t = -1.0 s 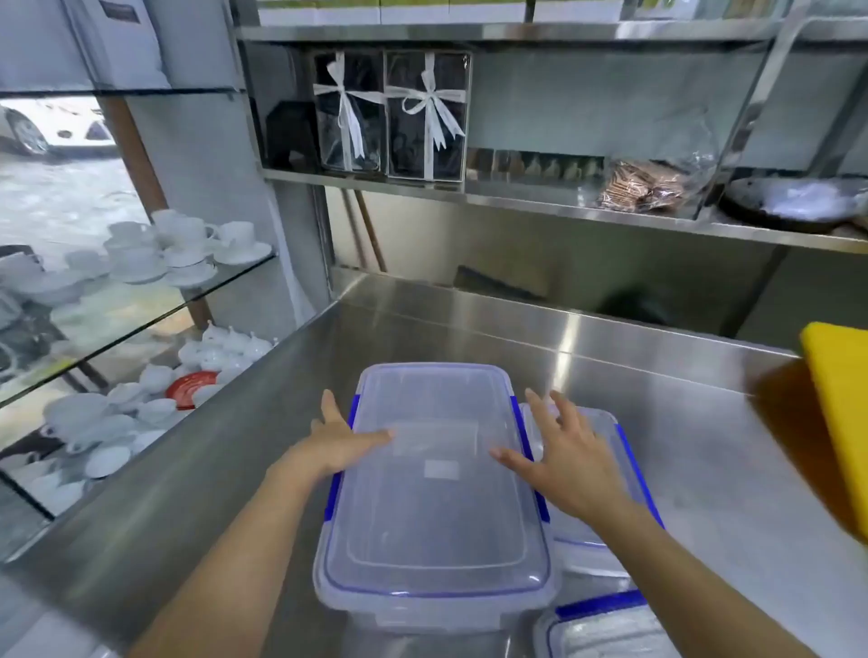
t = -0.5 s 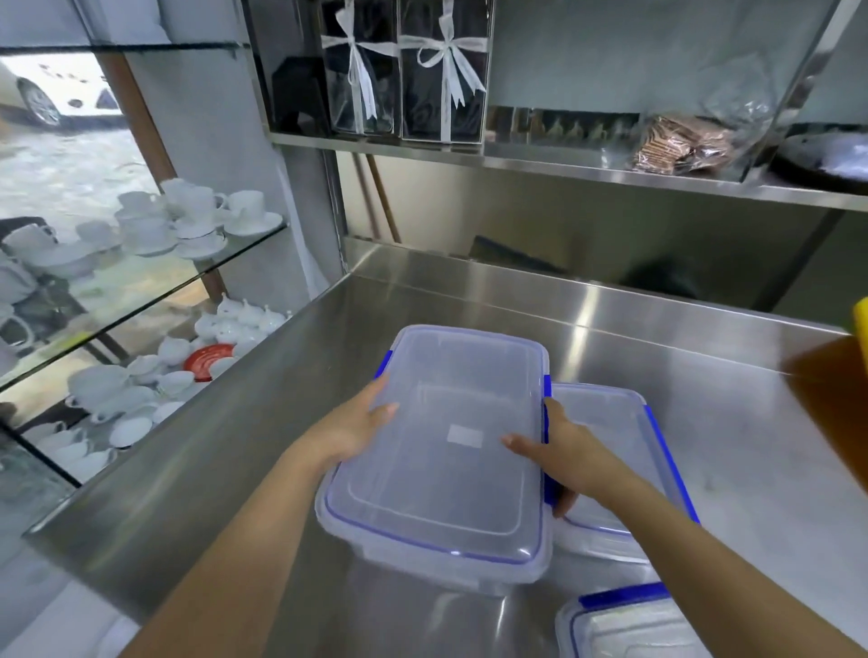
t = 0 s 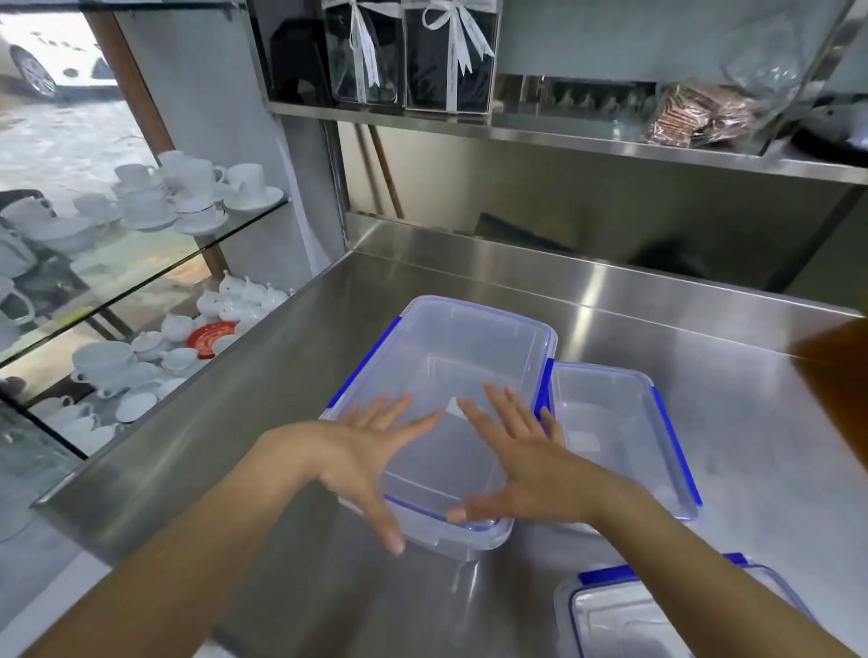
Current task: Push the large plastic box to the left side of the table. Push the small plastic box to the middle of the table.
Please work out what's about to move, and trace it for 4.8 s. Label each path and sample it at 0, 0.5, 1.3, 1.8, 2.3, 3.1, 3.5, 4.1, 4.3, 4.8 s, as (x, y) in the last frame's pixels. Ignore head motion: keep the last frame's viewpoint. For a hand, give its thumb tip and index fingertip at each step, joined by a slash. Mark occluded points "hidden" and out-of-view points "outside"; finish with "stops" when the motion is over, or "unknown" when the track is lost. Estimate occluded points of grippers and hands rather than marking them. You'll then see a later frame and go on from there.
large clear plastic box with blue clips: (445, 418) (452, 380) (475, 298) (466, 306) stops
small clear plastic box with blue clips: (617, 441) (617, 441) (617, 441) (612, 444) (623, 440) (630, 406) (630, 342) (624, 329) stops
medium clear plastic box with blue label: (671, 619) (671, 619) (671, 619) (671, 619) (671, 619) (671, 619) (671, 619) (671, 619) (671, 619) (692, 652)
left hand: (397, 546)/(444, 404) (437, 472)/(462, 382) (459, 351)/(467, 322) (591, 443)/(556, 409) (592, 513)/(572, 391) (610, 463)/(609, 428) (606, 412)/(606, 364) (616, 391)/(610, 349) (639, 419)/(629, 389) (694, 525)/(667, 491)
right hand: (449, 510)/(458, 392) (475, 477)/(466, 382) (497, 357)/(509, 312) (600, 398)/(634, 356) (630, 433)/(668, 403) (631, 463)/(649, 402) (635, 380)/(650, 357) (628, 378)/(661, 336) (659, 406)/(694, 369) (757, 545)/(799, 523)

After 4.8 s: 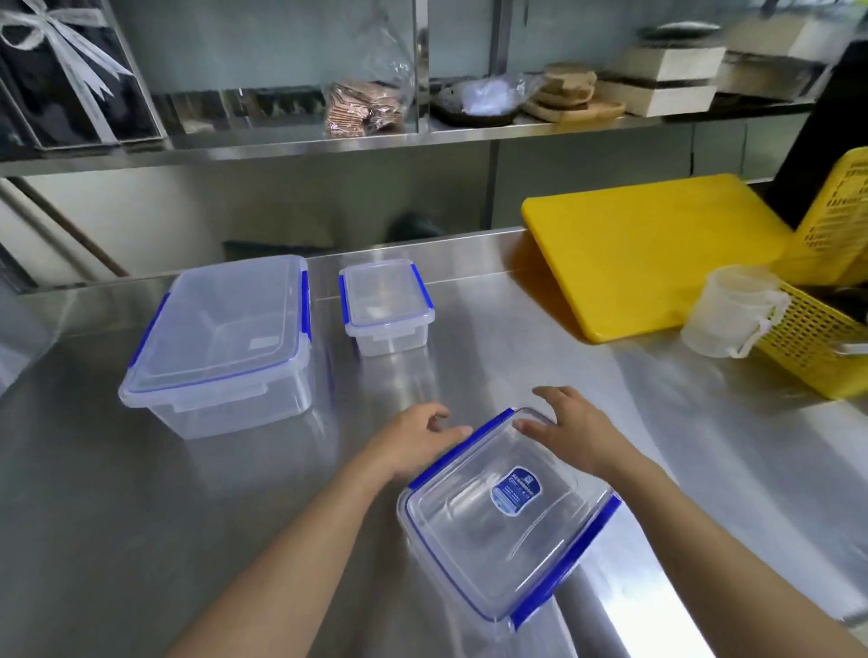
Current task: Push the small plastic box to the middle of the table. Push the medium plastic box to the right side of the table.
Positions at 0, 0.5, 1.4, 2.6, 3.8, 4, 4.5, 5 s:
small clear plastic box with blue clips: (385, 305) (385, 305) (385, 305) (385, 305) (395, 294) (399, 292) (403, 298) (403, 298)
medium clear plastic box with blue label: (507, 518) (503, 509) (510, 411) (500, 286) (520, 279) stops
left hand: (470, 428)/(452, 413) (490, 457)/(474, 463) (503, 454)/(489, 447) (514, 333)/(479, 289) (411, 306)/(380, 287) (416, 304)/(384, 286) (311, 304)/(276, 288) (294, 322)/(256, 308)
right hand: (510, 416)/(529, 385) (552, 450)/(584, 438) (508, 476)/(523, 412) (502, 323)/(512, 282) (417, 316)/(421, 293) (420, 316)/(425, 293) (324, 344)/(332, 304) (271, 377)/(293, 315)

